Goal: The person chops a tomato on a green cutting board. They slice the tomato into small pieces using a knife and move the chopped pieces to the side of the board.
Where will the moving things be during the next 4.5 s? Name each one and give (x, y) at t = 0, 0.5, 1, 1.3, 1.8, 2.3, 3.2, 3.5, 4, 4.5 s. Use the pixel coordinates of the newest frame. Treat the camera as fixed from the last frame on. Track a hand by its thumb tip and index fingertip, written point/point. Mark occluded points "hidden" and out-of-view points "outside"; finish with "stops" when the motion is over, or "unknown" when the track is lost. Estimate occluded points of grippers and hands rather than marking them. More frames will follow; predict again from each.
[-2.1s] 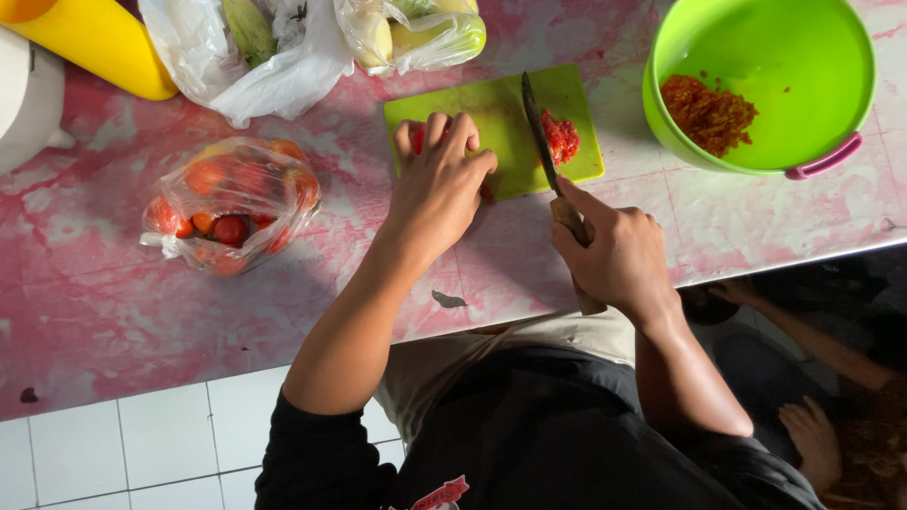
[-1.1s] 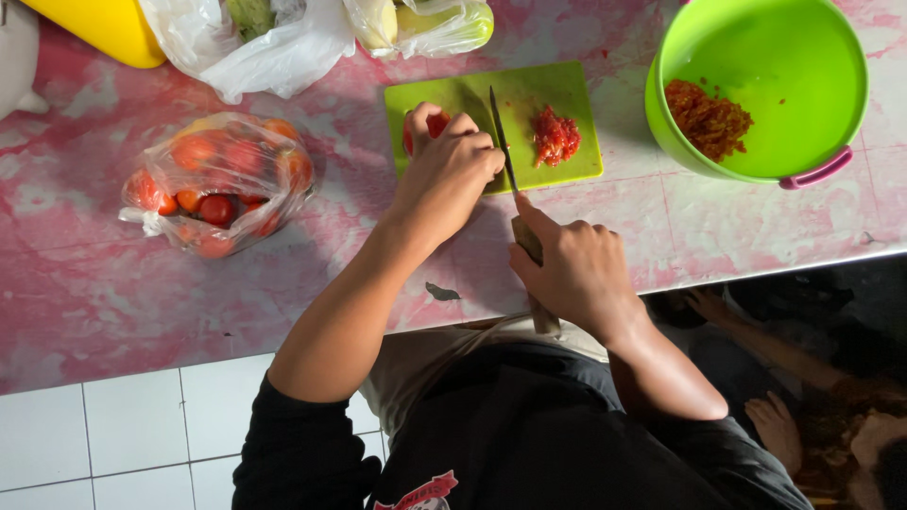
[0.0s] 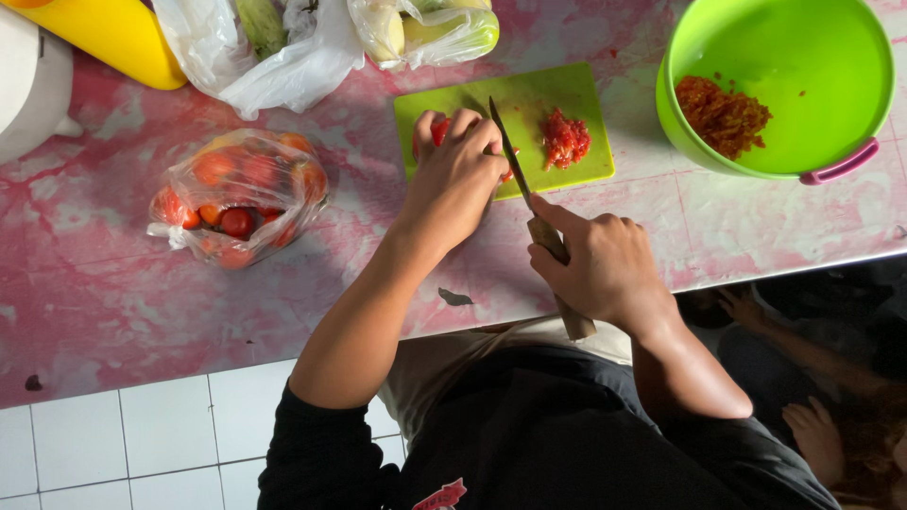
wooden-handled knife: (536, 215) (531, 231) (523, 221) (530, 221) (522, 221) (518, 214) (512, 209) (508, 213) (520, 218) (523, 211)
left hand: (492, 177)/(503, 179) (494, 177)/(491, 183) (491, 180)/(495, 184) (492, 181)/(500, 183) (491, 181)/(490, 186) (486, 182)/(484, 186) (485, 178)/(484, 185) (486, 179)/(488, 187) (478, 173)/(482, 173) (487, 169)/(481, 167)
right hand: (533, 253)/(531, 194) (530, 271)/(529, 214) (522, 262)/(520, 201) (533, 259)/(531, 200) (527, 264)/(522, 203) (522, 253)/(520, 194) (519, 250)/(516, 196) (512, 255)/(512, 203) (524, 259)/(524, 207) (525, 256)/(529, 202)

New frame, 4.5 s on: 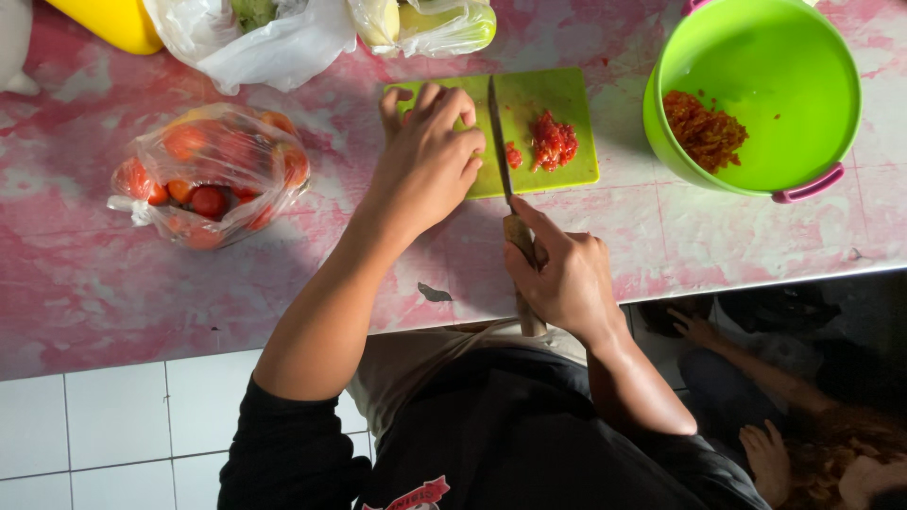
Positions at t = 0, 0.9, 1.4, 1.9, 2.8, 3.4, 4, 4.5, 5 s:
wooden-handled knife: (512, 207) (522, 203) (494, 207) (549, 198) (532, 206) (540, 240) (532, 230) (521, 220) (519, 216)
cut red tomato: (431, 128) (437, 133) (455, 95) (475, 143) (487, 143) stops
left hand: (478, 162)/(473, 160) (446, 173)/(455, 100) (478, 120)/(467, 49) (486, 175)/(490, 90) (480, 175)/(477, 108) (462, 176)/(480, 109) (471, 179)/(480, 127) (479, 173)/(479, 134) (489, 172)/(486, 121)
right hand: (511, 251)/(518, 198) (523, 246)/(528, 192) (492, 244)/(500, 193) (545, 239)/(557, 188) (540, 265)/(556, 206) (561, 295)/(568, 240) (543, 281)/(549, 228) (531, 272)/(541, 211) (526, 269)/(539, 210)

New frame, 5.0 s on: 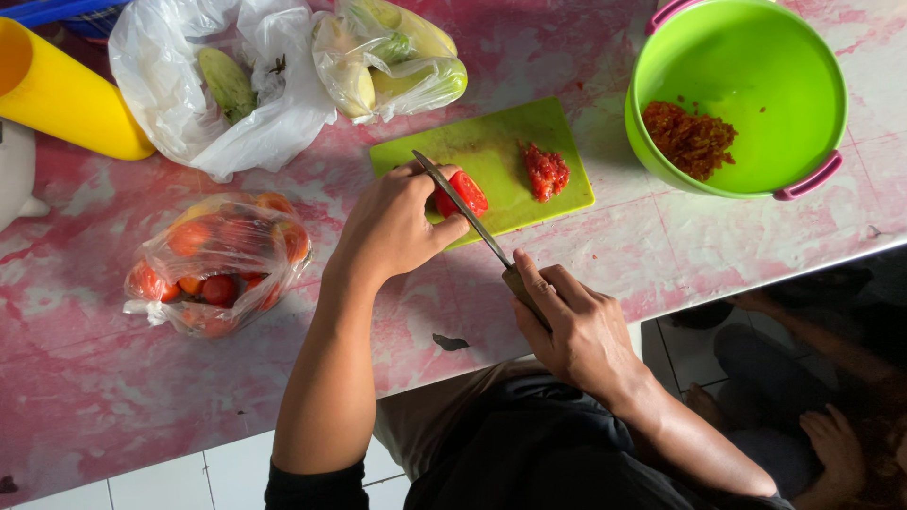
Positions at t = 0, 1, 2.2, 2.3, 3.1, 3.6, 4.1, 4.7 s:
wooden-handled knife: (500, 256) (475, 225) (499, 253) (493, 241) (503, 249) (535, 243) (541, 233) (556, 227)
cut red tomato: (458, 197) (456, 195) (452, 195) (453, 197) (452, 195) (441, 180) (430, 193) (411, 191)
tomato slice: hidden hidden hidden hidden (474, 199) (506, 186) (501, 195) (512, 193)
left hand: (465, 219)/(454, 172) (462, 217)/(450, 188) (457, 216)/(442, 193) (458, 218)/(446, 189) (456, 215)/(443, 188) (442, 207)/(437, 161) (436, 231)/(445, 165) (466, 183)/(468, 148)
right hand: (517, 306)/(518, 249) (487, 275)/(493, 213) (511, 302)/(514, 244) (504, 290)/(509, 231) (510, 291)/(516, 235) (548, 285)/(548, 232) (559, 280)/(551, 229) (561, 277)/(564, 225)

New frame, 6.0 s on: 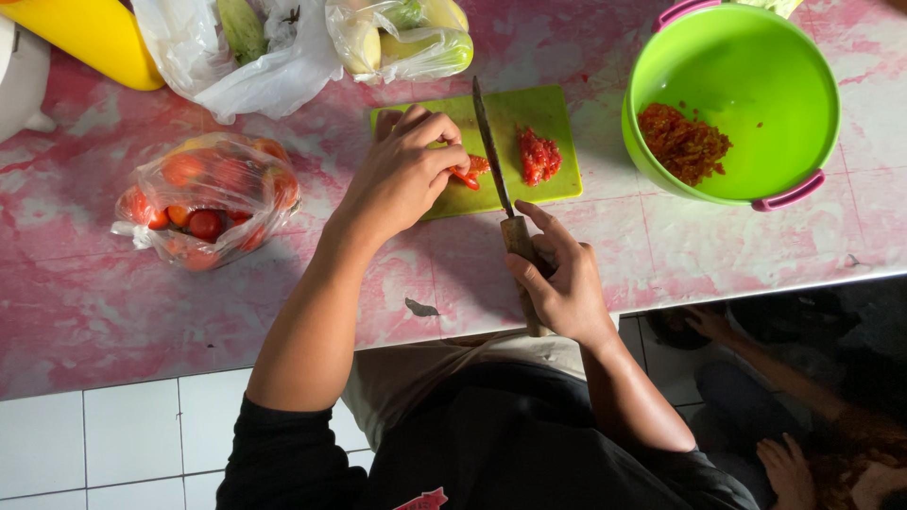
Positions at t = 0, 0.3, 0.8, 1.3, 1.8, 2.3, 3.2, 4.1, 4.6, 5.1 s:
wooden-handled knife: (509, 210) (499, 232) (506, 227) (500, 240) (497, 242) (497, 240) (496, 243) (525, 233) (525, 237) (542, 236)
tomato slice: (466, 174) (451, 175) (442, 159) hidden hidden hidden hidden (452, 163) (451, 173) (466, 183)
clump of tomato pulp: (479, 164) (479, 164) (479, 164) (476, 169) (479, 168) (497, 165) (497, 165) (525, 161) hidden hidden
left hand: (452, 175)/(460, 169) (444, 167)/(448, 172) (439, 147)/(454, 134) (458, 171)/(471, 161) (457, 172)/(472, 166) (458, 173)/(467, 171) (463, 171)/(467, 172) (446, 184)/(454, 137) (450, 175)/(449, 167) (458, 211)/(464, 196)
right hand: (514, 261)/(520, 204) (510, 278)/(504, 218) (506, 274)/(513, 204) (503, 285)/(505, 223) (500, 286)/(503, 226) (502, 285)/(504, 224) (502, 290)/(503, 229) (523, 278)/(531, 220) (528, 278)/(533, 223) (543, 284)/(550, 220)

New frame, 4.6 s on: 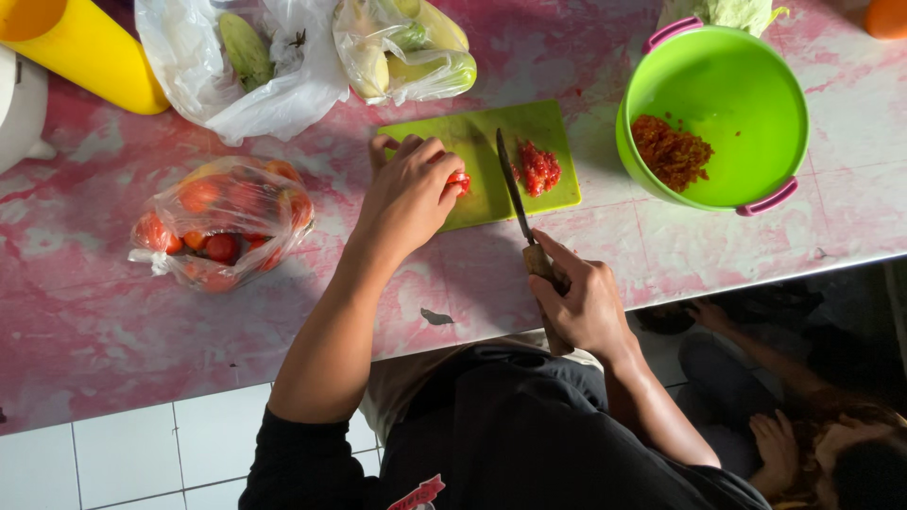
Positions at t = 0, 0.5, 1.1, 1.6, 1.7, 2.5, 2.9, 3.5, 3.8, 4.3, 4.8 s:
wooden-handled knife: (531, 242) (548, 241) (518, 265) (504, 259) (508, 263) (522, 254) (520, 255) (529, 248) (539, 242) (518, 246) (509, 248)
tomato slice: (458, 183) (473, 192) (464, 185) (461, 182) (460, 181) (464, 184) (464, 192) (464, 192) (485, 176) (459, 180) (460, 188)
left hand: (457, 185)/(455, 177) (466, 219)/(471, 205) (449, 198)/(453, 193) (449, 203)/(458, 202) (444, 203)/(455, 204) (439, 198)/(436, 178) (454, 183)/(455, 179) (455, 183)/(453, 179) (472, 173)/(472, 169) (461, 191)/(453, 180) (452, 203)/(468, 189)
right hand: (536, 281)/(538, 228) (551, 286)/(554, 226) (536, 316)/(522, 255) (522, 315)/(506, 259) (526, 309)/(509, 253) (531, 298)/(528, 241) (532, 299)/(529, 244) (540, 296)/(539, 239) (539, 285)/(543, 226) (528, 290)/(526, 232) (520, 291)/(517, 236)

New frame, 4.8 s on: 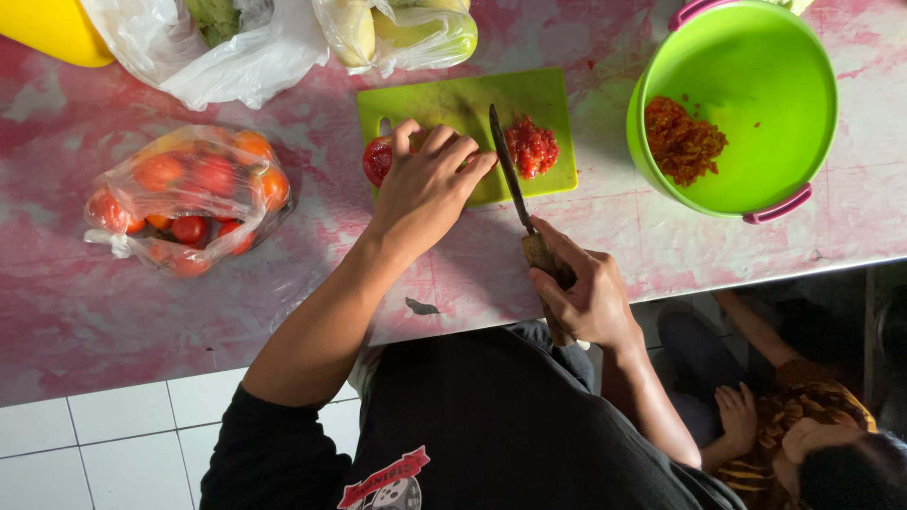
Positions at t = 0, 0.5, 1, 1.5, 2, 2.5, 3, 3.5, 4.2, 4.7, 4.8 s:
wooden-handled knife: (529, 228) (524, 198) (513, 196) (515, 206) (522, 212) (517, 217) (513, 223) (506, 225) (497, 209) (505, 213) (509, 224)
left hand: (468, 173)/(487, 158) (469, 175)/(488, 169) (466, 176)/(486, 170) (470, 174)/(486, 165) (465, 178)/(483, 174) (479, 172)/(483, 164) (470, 184)/(476, 172) stops
right hand: (537, 276)/(538, 216) (534, 241)/(527, 182) (521, 244)/(518, 185) (515, 249)/(515, 198) (518, 250)/(522, 195) (516, 257)/(519, 202) (514, 267)/(516, 210) (502, 268)/(506, 211) (491, 249)/(499, 192) (500, 252)/(508, 194) (506, 262)/(514, 202)

